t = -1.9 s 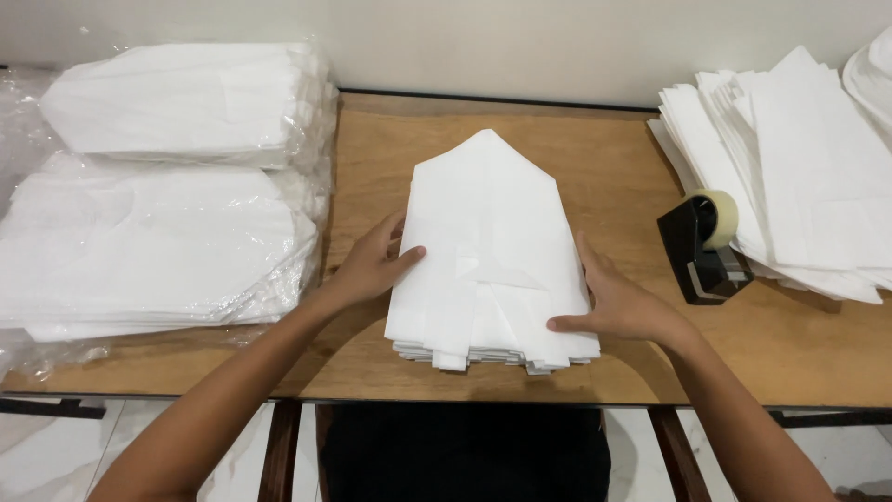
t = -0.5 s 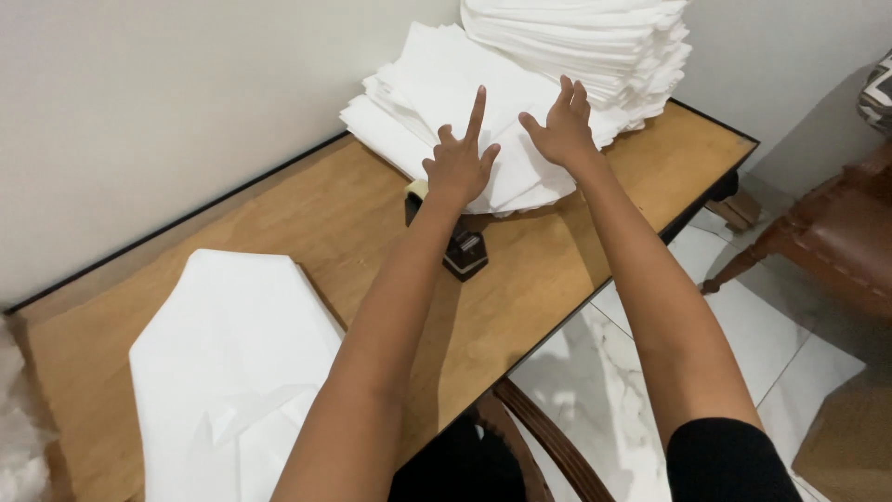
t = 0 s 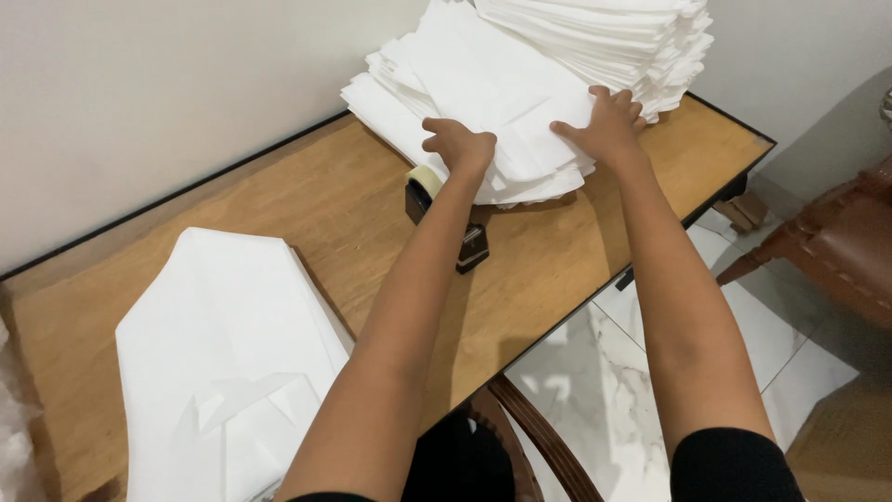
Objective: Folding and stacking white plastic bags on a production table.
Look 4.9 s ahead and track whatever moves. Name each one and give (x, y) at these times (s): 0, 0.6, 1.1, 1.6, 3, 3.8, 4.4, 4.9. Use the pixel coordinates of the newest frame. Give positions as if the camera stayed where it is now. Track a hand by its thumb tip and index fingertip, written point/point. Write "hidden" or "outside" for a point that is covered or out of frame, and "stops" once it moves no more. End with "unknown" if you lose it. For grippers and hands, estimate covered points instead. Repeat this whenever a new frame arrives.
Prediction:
small bunch of white bags: (496, 98) (449, 66) (239, 144) (188, 337) (196, 368) (198, 353) stops
left hand: (487, 146)/(440, 127) (372, 82)/(379, 46) (58, 207)/(45, 158) (67, 460)/(53, 415) outside/(206, 477) outside/(140, 491) outside outside/(173, 501)
right hand: (550, 125)/(593, 91) (520, 95)/(528, 67) (327, 139)/(315, 117) (276, 341)/(275, 291) (326, 445)/(289, 422) (340, 367)/(325, 345) (346, 402)/(333, 387) (337, 408)/(331, 391)

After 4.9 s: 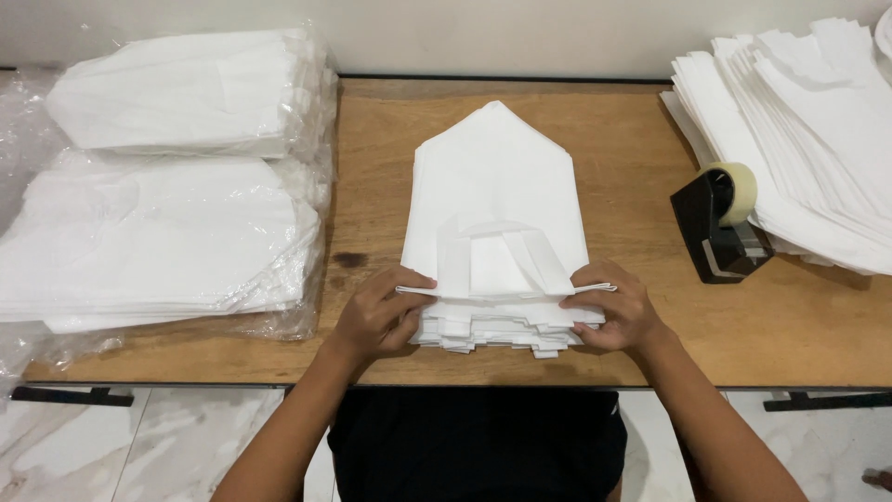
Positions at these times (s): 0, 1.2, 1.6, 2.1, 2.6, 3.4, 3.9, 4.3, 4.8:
small bunch of white bags: (495, 209) (487, 197) (479, 193) (482, 194) (483, 199) (487, 205) (489, 202) (497, 198) (499, 198)
stack of white bags: (498, 321) (488, 270) (478, 257) (484, 253) (485, 258) (488, 260) (489, 255) stops
left hand: (419, 304)/(430, 304) (421, 292)/(413, 283) (427, 293)/(410, 294) (433, 296)/(425, 289) (436, 298)/(427, 291) (433, 304)/(429, 300) (435, 319)/(434, 298) (432, 299)/(430, 298) (434, 300)/(423, 298)
right hand: (569, 322)/(566, 306) (556, 312)/(565, 308) (556, 304)/(558, 299) (563, 302)/(559, 298) (564, 316)/(562, 292) (563, 319)/(563, 295) (569, 299)/(569, 293) (576, 286)/(583, 281) (578, 288)/(584, 285)

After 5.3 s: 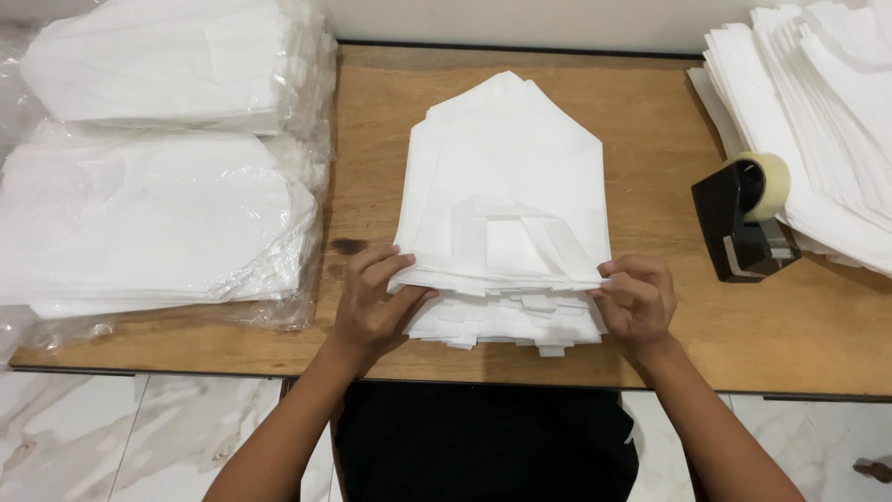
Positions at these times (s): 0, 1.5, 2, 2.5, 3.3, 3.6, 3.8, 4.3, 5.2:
left hand: (438, 288)/(426, 287) (433, 296)/(415, 300) (424, 294)/(418, 300) (438, 311)/(430, 308) (438, 300)/(429, 299) (438, 303)/(435, 301) (445, 318)/(448, 321) (439, 304)/(429, 309) (449, 339)/(448, 334)
right hand: (593, 287)/(603, 285) (577, 298)/(573, 300) (563, 317)/(562, 314) (582, 299)/(580, 300) (577, 307)/(569, 303) (565, 310)/(569, 305) (572, 296)/(576, 296) (576, 296)/(584, 295) (576, 290)/(583, 289)

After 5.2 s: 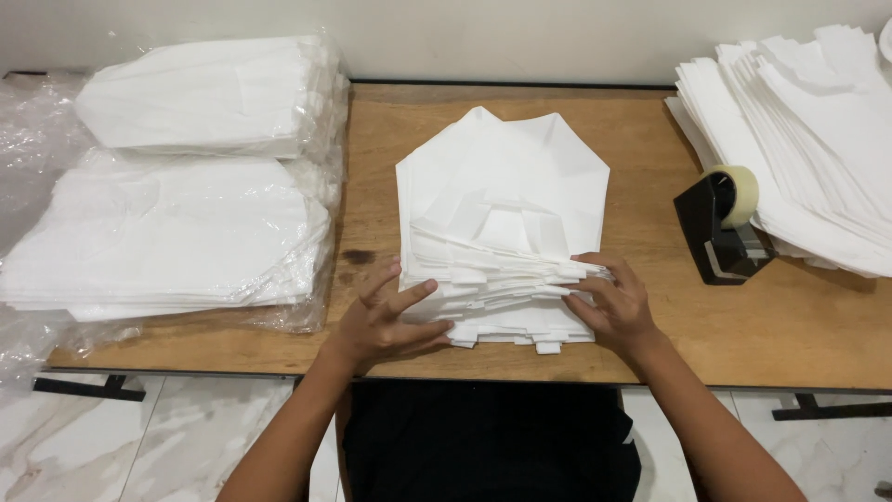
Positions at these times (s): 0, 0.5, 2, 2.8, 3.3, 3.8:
left hand: (450, 333)/(448, 328) (437, 312)/(440, 312) (452, 325)/(447, 322) (444, 306)/(448, 325) (463, 333)/(465, 324) (455, 315)/(457, 312)
right hand: (567, 290)/(573, 289) (566, 291)/(576, 288) (559, 311)/(564, 299) (550, 331)/(561, 307) (557, 311)/(564, 297) (546, 338)/(557, 300)

